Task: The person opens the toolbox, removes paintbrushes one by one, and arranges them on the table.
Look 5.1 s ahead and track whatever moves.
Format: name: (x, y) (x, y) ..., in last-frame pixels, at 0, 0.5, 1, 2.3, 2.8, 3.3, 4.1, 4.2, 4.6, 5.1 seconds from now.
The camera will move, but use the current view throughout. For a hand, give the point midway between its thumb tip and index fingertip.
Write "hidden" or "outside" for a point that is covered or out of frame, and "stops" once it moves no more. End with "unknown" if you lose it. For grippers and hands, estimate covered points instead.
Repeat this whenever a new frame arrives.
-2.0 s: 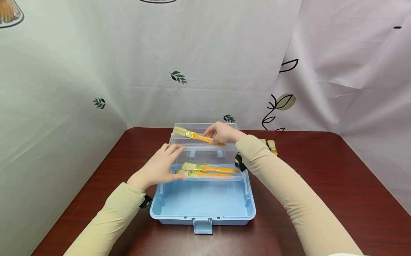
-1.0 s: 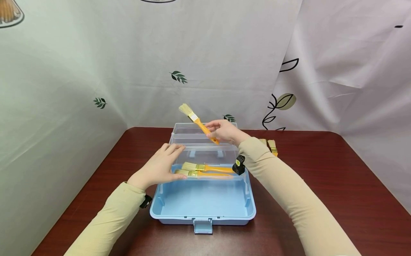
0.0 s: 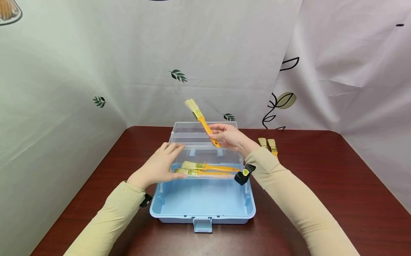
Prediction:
orange-handled paintbrush: (204, 123) (210, 126) (216, 131) (235, 143) (245, 145) (255, 147) (272, 147) (274, 147) (284, 149) (288, 152)
right hand: (205, 132) (212, 136) (217, 142) (237, 151) (247, 153) (257, 154) (275, 152) (277, 152) (286, 153) (287, 156)

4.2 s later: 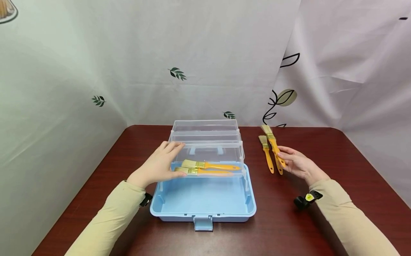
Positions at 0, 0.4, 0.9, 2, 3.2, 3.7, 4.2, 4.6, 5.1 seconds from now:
orange-handled paintbrush: (274, 145) (284, 147) (288, 150) (287, 154) stops
right hand: (277, 150) (286, 151) (288, 154) (288, 159) (288, 161) (288, 160) (289, 157) (289, 156) (285, 156)

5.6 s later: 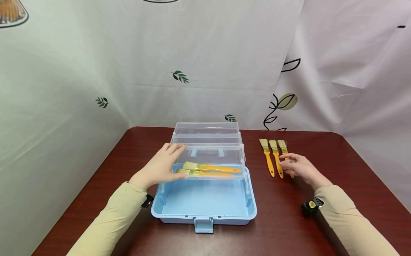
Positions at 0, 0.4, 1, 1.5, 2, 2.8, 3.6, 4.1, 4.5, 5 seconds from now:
right hand: (278, 161) (270, 164) (259, 162) (251, 163) (243, 164) (221, 158) (210, 166) stops

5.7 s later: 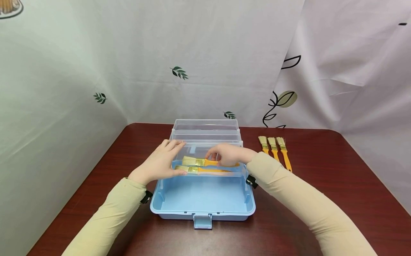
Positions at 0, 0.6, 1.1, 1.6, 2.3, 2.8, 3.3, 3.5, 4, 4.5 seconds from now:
orange-handled paintbrush: (210, 163) (210, 163) (210, 163) (210, 161) (213, 161) (219, 160) (223, 163) (225, 163) (232, 165) (238, 165)
right hand: (209, 164) (209, 165) (209, 165) (209, 163) (212, 163) (217, 163) (221, 166) (224, 166) (230, 167) (237, 168)

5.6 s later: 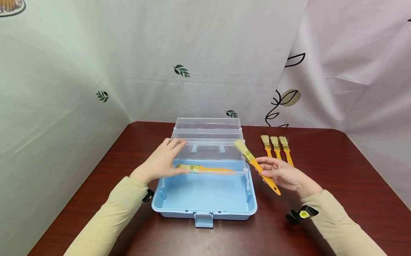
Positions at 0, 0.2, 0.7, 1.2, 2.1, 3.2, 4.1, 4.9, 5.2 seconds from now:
orange-handled paintbrush: (257, 166) (260, 166) (268, 162) (283, 156) hidden (299, 155) stops
right hand: (256, 169) (260, 168) (269, 164) (285, 157) unknown

